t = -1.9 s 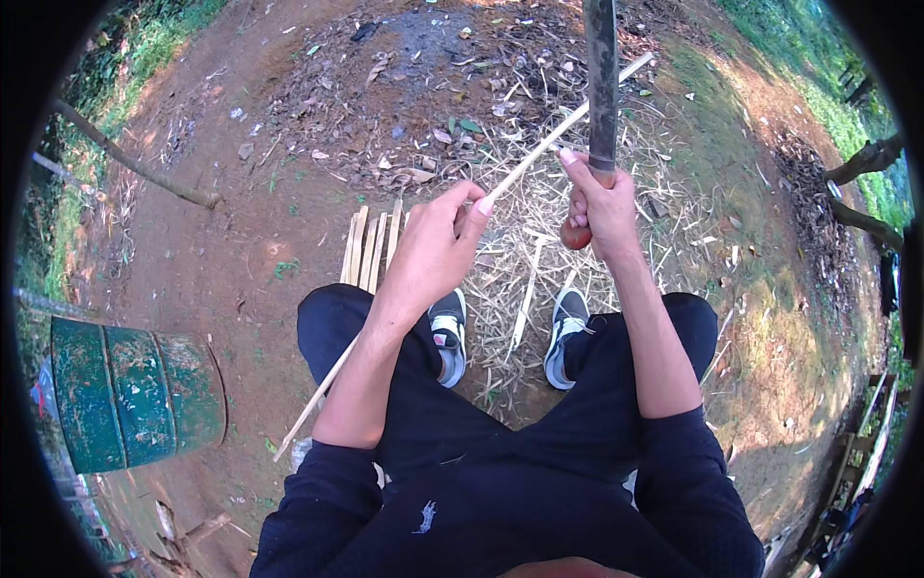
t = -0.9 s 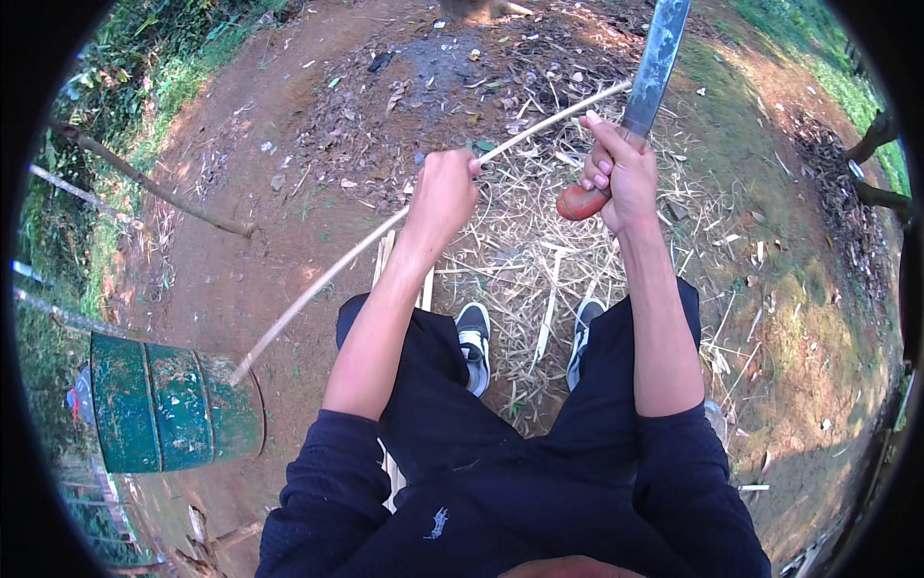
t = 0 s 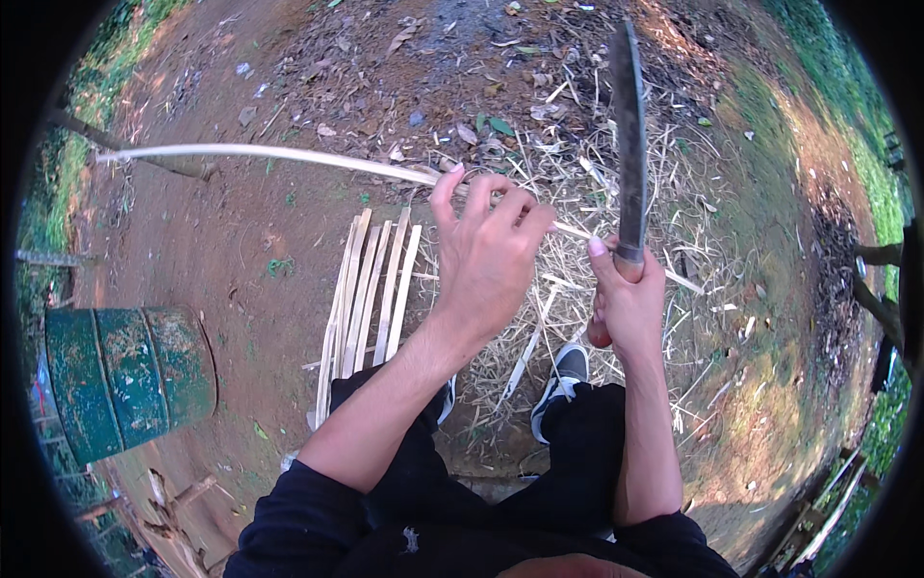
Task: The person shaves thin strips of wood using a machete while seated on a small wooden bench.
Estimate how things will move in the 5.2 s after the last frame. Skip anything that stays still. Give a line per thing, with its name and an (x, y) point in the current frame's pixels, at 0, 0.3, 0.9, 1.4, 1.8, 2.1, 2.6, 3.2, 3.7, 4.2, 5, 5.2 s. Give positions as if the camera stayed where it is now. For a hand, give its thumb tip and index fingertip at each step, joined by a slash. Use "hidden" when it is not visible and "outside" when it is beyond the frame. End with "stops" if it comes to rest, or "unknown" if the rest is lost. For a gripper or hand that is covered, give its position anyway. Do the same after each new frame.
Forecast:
machete with wooden handle: (632, 181) (652, 172) (592, 170) (615, 141) (527, 166) (563, 151) (495, 198) (493, 201) (534, 169) (500, 189) (573, 136) (586, 137)
long thin wood strip: (416, 176) (410, 166) (327, 88) (494, 164) (541, 218) (544, 237) (573, 244) (583, 238) (594, 209) (586, 225) (555, 224) (562, 214)
left hand: (530, 221)/(550, 218) (521, 186)/(469, 141) (371, 127)/(422, 135) (472, 183)/(481, 192) (530, 240)/(534, 238) (545, 253)/(561, 249) (540, 271)/(552, 293) (551, 274)/(569, 266) (558, 239)/(561, 248) (550, 255)/(553, 260) (547, 242)/(539, 257) (547, 236)/(543, 235)
right hand: (594, 240)/(601, 254) (595, 240)/(601, 252) (561, 214)/(562, 226) (580, 229)/(591, 256) (549, 265)/(570, 274) (600, 260)/(614, 266) (582, 279)/(608, 284) (601, 265)/(616, 272) (629, 234)/(638, 239) (605, 240)/(616, 246) (619, 232)/(639, 242) (619, 243)/(638, 259)

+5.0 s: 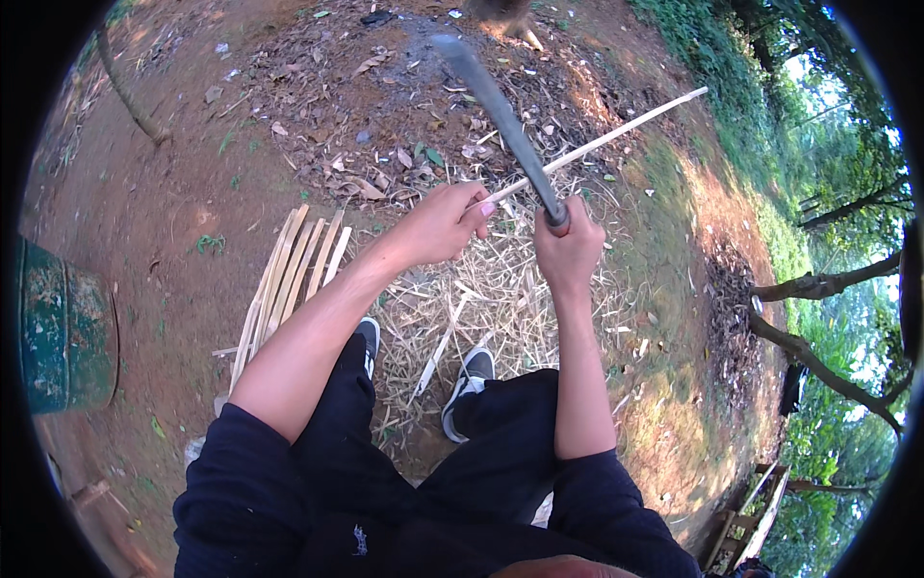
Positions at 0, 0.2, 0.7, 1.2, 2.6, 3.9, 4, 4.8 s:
machete with wooden handle: (518, 142) (528, 142) (532, 145) (458, 156) (500, 154) (459, 157) (460, 157) (474, 164)
long thin wood strip: (498, 195) (507, 184) (513, 183) (514, 189) (507, 197) (527, 188) (527, 190) (529, 196)
left hand: (492, 205)/(482, 221) (497, 194)/(489, 202) (504, 197)/(498, 205) (489, 207)/(498, 212) (499, 200)/(484, 223) (502, 215)/(513, 217) stops
right hand: (541, 210)/(555, 218) (541, 216)/(555, 227) (546, 221)/(556, 231) (506, 224)/(524, 230) (528, 224)/(542, 229) (528, 214)/(539, 222) (528, 213)/(540, 222) (537, 227)/(547, 228)

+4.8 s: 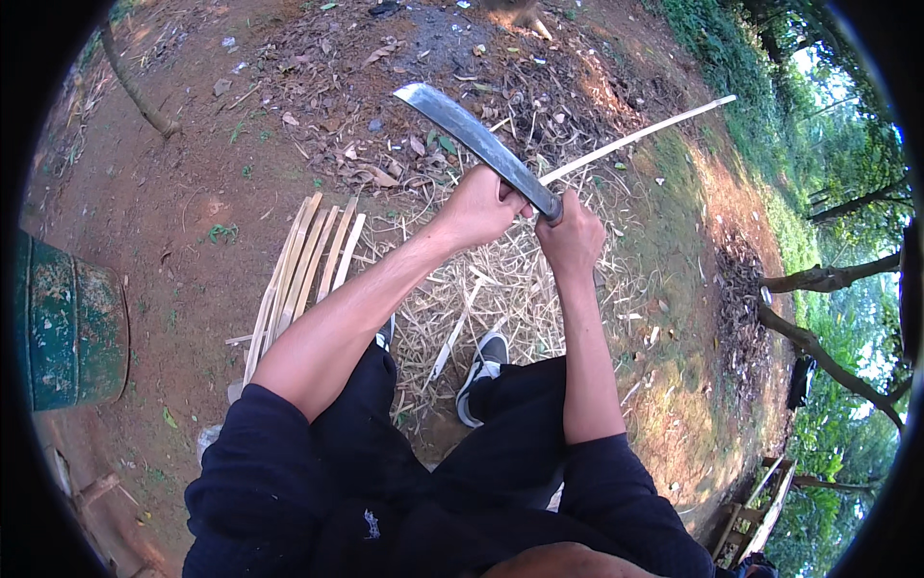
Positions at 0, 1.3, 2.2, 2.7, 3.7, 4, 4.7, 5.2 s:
machete with wooden handle: (491, 149) (499, 139) (508, 131) (490, 133) (482, 142) (511, 126) (486, 146) (664, 169)
long thin wood strip: (546, 179) (554, 167) (548, 165) (547, 172) (530, 172) (509, 176) (529, 168) (465, 207)
left hand: (519, 195)/(530, 200) (522, 192)/(511, 209) (517, 192)/(511, 204) (506, 206)/(507, 202) (496, 213)/(493, 206) (499, 194)/(488, 206) (510, 206)/(507, 199) (494, 203)/(489, 202)
right hand: (552, 210)/(562, 212) (560, 203)/(567, 204) (540, 200)/(553, 208) (542, 196)/(553, 202) (528, 202)/(539, 204) (513, 197)/(517, 211) (536, 191)/(546, 192) (642, 219)/(644, 227)

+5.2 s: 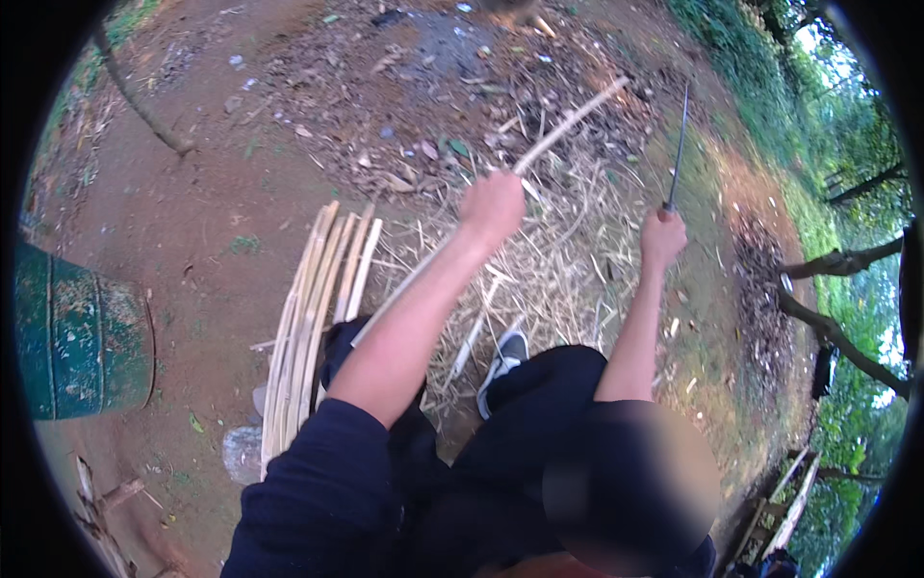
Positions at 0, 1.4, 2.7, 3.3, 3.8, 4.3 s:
machete with wooden handle: (677, 159) (546, 125) (516, 151) (563, 134) (670, 180) (555, 158)
long thin wood strip: (484, 205) (502, 177) (497, 162) (499, 178) (460, 176) (458, 182)
left hand: (512, 200)/(507, 200) (501, 184)/(492, 202) (499, 167)/(490, 172) (486, 192)/(476, 199) (419, 190)/(406, 200) (422, 195)/(408, 202)
right hand: (659, 210)/(661, 218) (596, 188)/(603, 185) (581, 194)/(591, 187) (590, 190)/(595, 195) (656, 217)/(657, 223) (607, 202)/(613, 201)

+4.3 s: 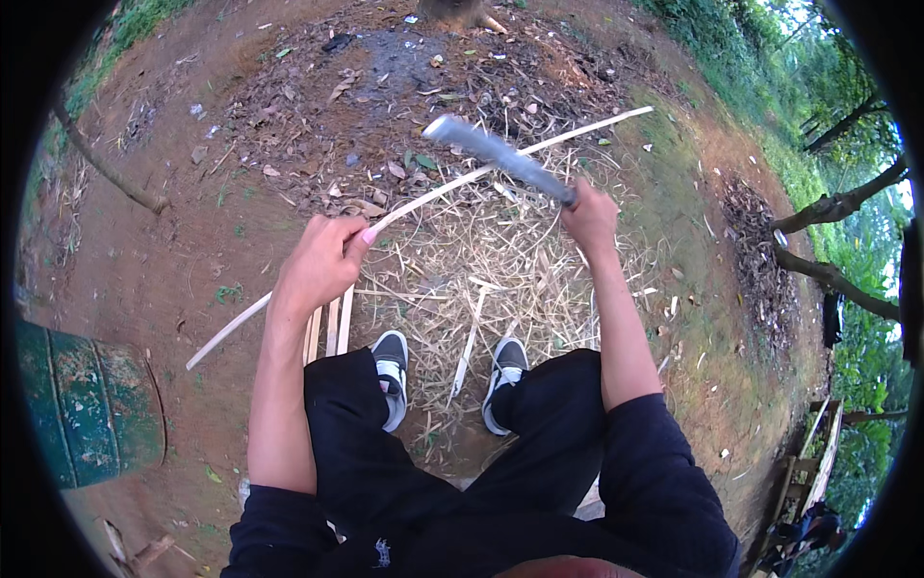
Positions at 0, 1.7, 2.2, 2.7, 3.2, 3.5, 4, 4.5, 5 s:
machete with wooden handle: (510, 160) (431, 168) (470, 152) (464, 170) (449, 175) (531, 133) (424, 180) (418, 177) (419, 167)
long thin wood strip: (404, 210) (456, 197) (450, 178) (447, 187) (436, 188) (433, 195) (439, 170) (435, 168) (418, 188)
left hand: (369, 231)/(358, 240) (439, 210)/(437, 210) (441, 196)/(441, 202) (440, 198)/(437, 199) (429, 197)/(428, 202) (422, 204)/(424, 218) (419, 193)/(420, 200) (419, 191)/(416, 205) (414, 198)/(410, 201)
right hand: (572, 196)/(577, 193) (508, 201)/(514, 199) (531, 196)/(539, 190) (536, 200)/(539, 192) (530, 202)/(531, 196) (551, 193)/(558, 191) (502, 206)/(507, 202) (499, 201)/(505, 195) (501, 193)/(507, 192)

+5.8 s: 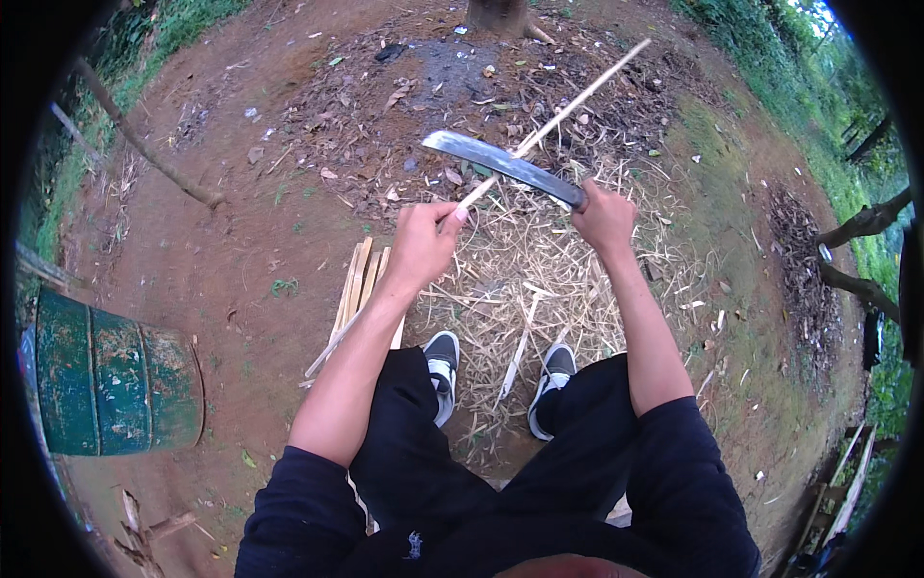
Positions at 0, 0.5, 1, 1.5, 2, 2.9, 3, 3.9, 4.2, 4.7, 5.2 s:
machete with wooden handle: (514, 168) (501, 171) (517, 167) (589, 163) (641, 172) (626, 156) (623, 155) (491, 164) (479, 173) (478, 180) (574, 136)
long thin wood strip: (474, 197) (476, 202) (489, 208) (487, 219) (470, 237) (531, 215) (534, 217) (514, 200) (530, 185) (541, 187) (508, 193)
left hand: (468, 212)/(464, 211) (471, 222)/(467, 222) (475, 226)/(471, 227) (463, 238)/(456, 243) (432, 247)/(429, 255) (452, 243)/(450, 241) (493, 233)/(489, 221) (511, 194)/(513, 216) (513, 198)/(511, 221) (520, 198)/(517, 223) (504, 194)/(496, 218)
right hand: (582, 199)/(585, 201) (569, 207)/(575, 210) (581, 214)/(587, 214) (632, 218)/(633, 218) (650, 222)/(654, 227) (574, 182)/(579, 199) (565, 182)/(571, 200) (540, 218)/(554, 221) (543, 208)/(559, 210) (554, 206)/(569, 212) (604, 190)/(616, 201)

